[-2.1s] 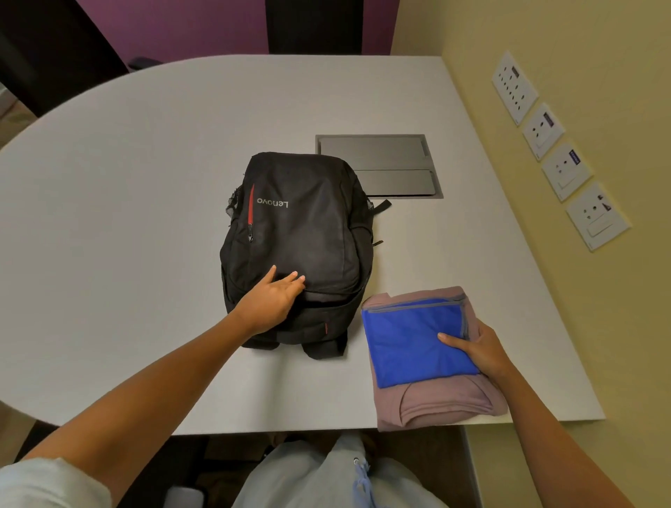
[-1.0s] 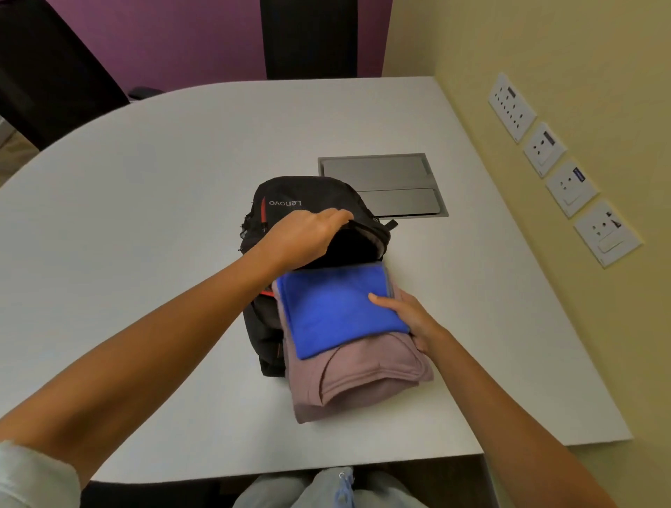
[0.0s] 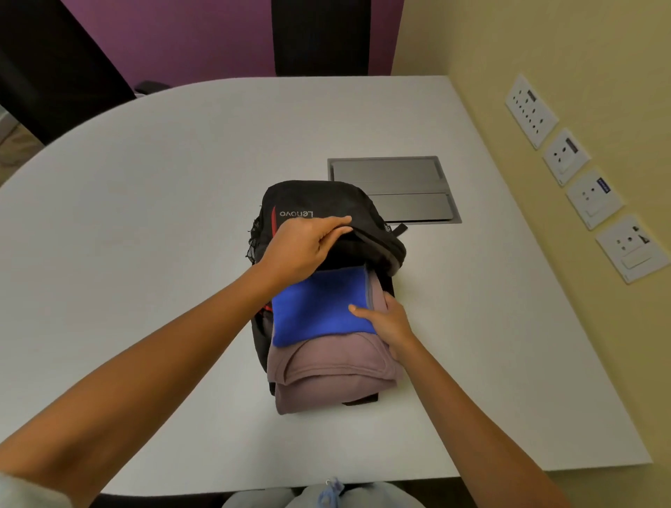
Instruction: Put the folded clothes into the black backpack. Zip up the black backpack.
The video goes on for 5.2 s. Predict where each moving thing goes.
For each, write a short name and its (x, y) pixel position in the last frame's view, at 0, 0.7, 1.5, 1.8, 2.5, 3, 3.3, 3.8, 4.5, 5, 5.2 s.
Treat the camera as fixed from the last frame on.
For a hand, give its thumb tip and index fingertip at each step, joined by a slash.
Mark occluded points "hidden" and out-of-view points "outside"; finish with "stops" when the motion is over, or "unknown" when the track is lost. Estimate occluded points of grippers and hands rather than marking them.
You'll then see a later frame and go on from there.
black Lenovo backpack: (326, 260) (325, 257) (325, 262) (328, 280) (328, 285) (327, 285) (328, 282) stops
folded blue and pink clothes: (329, 337) (331, 318) (325, 309) (332, 362) (332, 362) (332, 362) (332, 362) (332, 362) (332, 362) hidden hidden
left hand: (345, 229)/(348, 215) (342, 228)/(348, 220) (340, 247)/(350, 243) (341, 306)/(348, 288) (340, 321)/(348, 291) (344, 324)/(349, 292) (315, 320)/(323, 281) (301, 336)/(306, 286) (294, 339)/(303, 286) (381, 272)/(351, 227) (369, 278)/(338, 230)
right hand: (347, 304)/(363, 291) (309, 384)/(304, 320) (334, 352)/(336, 303) (375, 368)/(390, 343) (349, 371)/(363, 365) (360, 377)/(364, 378) (306, 372)/(325, 371) (286, 377)/(289, 374) (376, 339)/(371, 336) (417, 280)/(407, 271) (406, 281)/(393, 268)

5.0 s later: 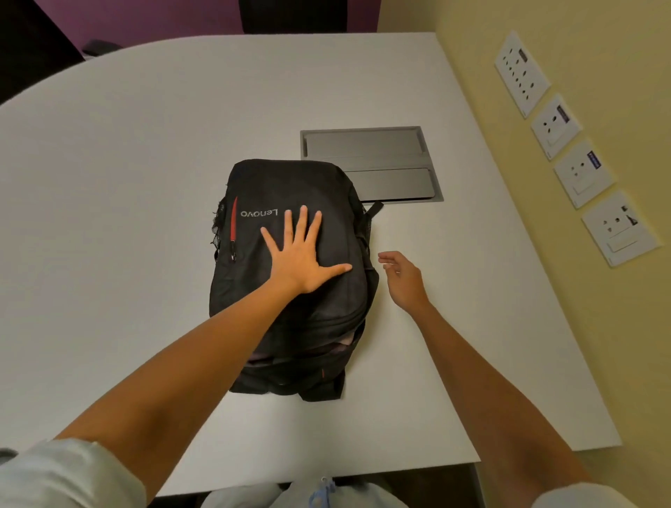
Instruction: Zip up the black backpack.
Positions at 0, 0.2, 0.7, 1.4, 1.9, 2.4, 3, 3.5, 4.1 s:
black Lenovo backpack: (295, 272) (294, 269) (292, 269) (293, 272) (294, 272) (294, 270) (295, 273) (290, 281) (316, 280)
left hand: (349, 263)/(317, 212) (336, 269)/(304, 216) (334, 272)/(306, 220) (335, 271)/(307, 221) (337, 266)/(307, 221) (340, 266)/(309, 222) (337, 263)/(311, 225) (332, 270)/(311, 232) (357, 319)/(347, 279)
right hand: (391, 267)/(381, 258) (381, 269)/(368, 254) (365, 271)/(366, 266) (367, 272)/(367, 269) (370, 267)/(369, 267) (374, 280)/(372, 283) (368, 317)/(364, 319) (337, 363)/(334, 362) (406, 318)/(405, 318)

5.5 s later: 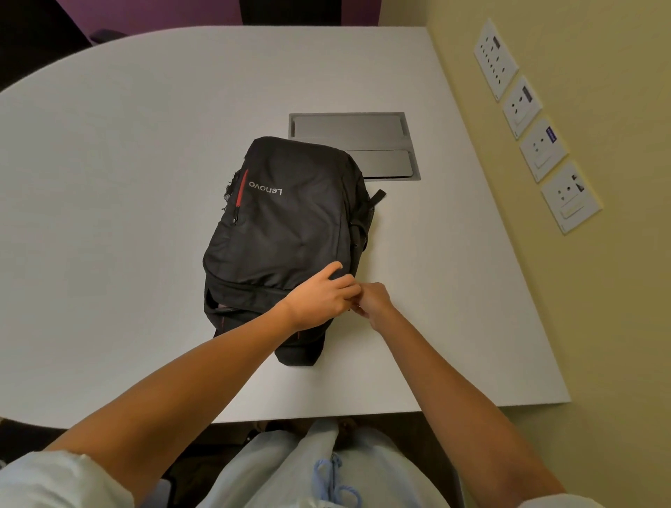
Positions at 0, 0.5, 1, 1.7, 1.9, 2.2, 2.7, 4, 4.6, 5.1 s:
black Lenovo backpack: (287, 241) (308, 234) (303, 238) (298, 240) (300, 240) (300, 240) (297, 236) (299, 237) (299, 243) (306, 256)
left hand: (336, 303)/(346, 303) (318, 306)/(329, 306) (279, 319)/(286, 313) (279, 317)/(279, 311) (251, 310)/(249, 302) (242, 305)/(241, 303) (237, 303)/(232, 305) (225, 245)/(222, 240) (299, 311)/(291, 307) (323, 350)/(309, 345)
right hand: (350, 291)/(348, 296) (387, 259)/(387, 269) (381, 262)/(386, 255) (299, 306)/(298, 305) (309, 303)/(308, 303) (305, 308)/(308, 306) (269, 321)/(272, 315) (264, 313)/(273, 316) (337, 331)/(341, 330) (342, 354)/(345, 352)

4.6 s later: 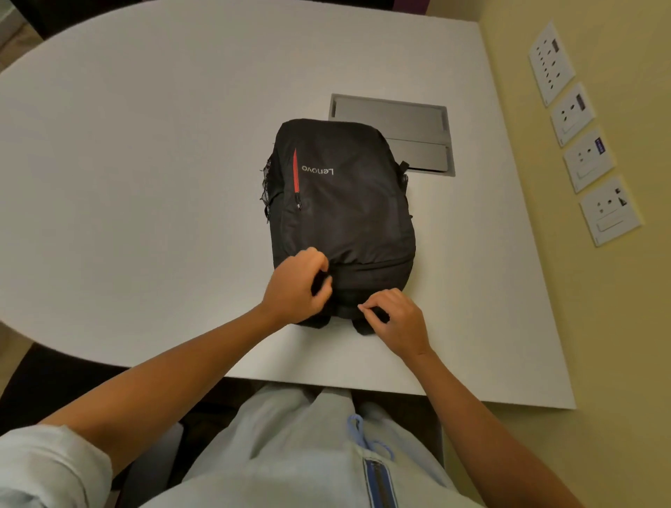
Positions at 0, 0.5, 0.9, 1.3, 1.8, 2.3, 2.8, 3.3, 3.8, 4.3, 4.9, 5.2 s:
black Lenovo backpack: (340, 218) (342, 229) (348, 237) (362, 235) (388, 197) (461, 214) (516, 231) (512, 225) (569, 239) (603, 255) (611, 257) (595, 265)
left hand: (331, 283)/(324, 278) (347, 324)/(334, 318) (378, 323)/(360, 329) (430, 293)/(414, 300) (530, 153)/(509, 176) outside/(657, 112) outside (513, 186)/(447, 202) (599, 200)/(515, 210) (627, 262)/(542, 239) (480, 285)/(459, 282) (398, 298)/(394, 309)
right hand: (363, 307)/(367, 307) (367, 329)/(370, 328) (397, 306)/(386, 303) (449, 264)/(438, 254) (500, 211)/(513, 189) (543, 190)/(623, 183) (557, 216)/(658, 231) (613, 218)/(650, 232) outside outside (602, 320)/(664, 313) (462, 330)/(487, 316)

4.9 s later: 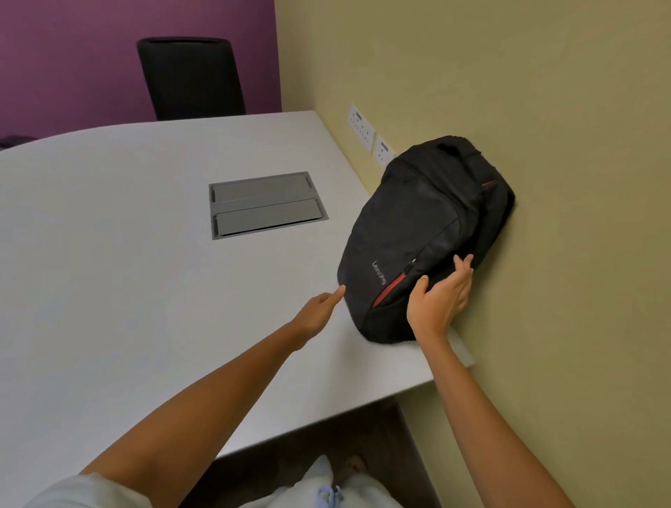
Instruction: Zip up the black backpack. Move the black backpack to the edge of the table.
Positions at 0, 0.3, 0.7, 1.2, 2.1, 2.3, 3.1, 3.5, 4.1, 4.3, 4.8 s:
black Lenovo backpack: (421, 237) (346, 302) stops
left hand: (342, 287)/(335, 293) (278, 320)/(286, 333) (205, 386)/(219, 395) outside outside unknown
right hand: (425, 280)/(452, 260) (339, 327)/(351, 307) (260, 383)/(259, 369) (186, 500)/(177, 491) outside unknown

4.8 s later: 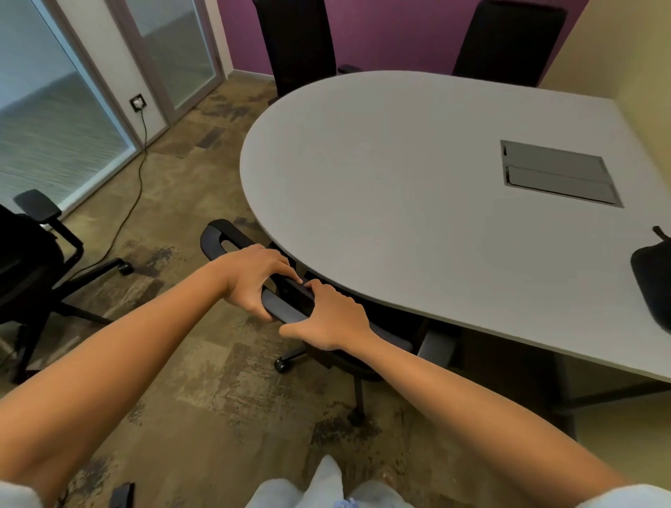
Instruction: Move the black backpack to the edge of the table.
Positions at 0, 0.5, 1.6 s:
black office chair with gray armrests: (327, 319) (356, 297) (380, 312)
left hand: (275, 319)/(301, 286) (329, 294)/(333, 271) (383, 249)/(352, 266)
right hand: (277, 328)/(306, 284) (332, 302)/(335, 273) (367, 272)/(364, 267)

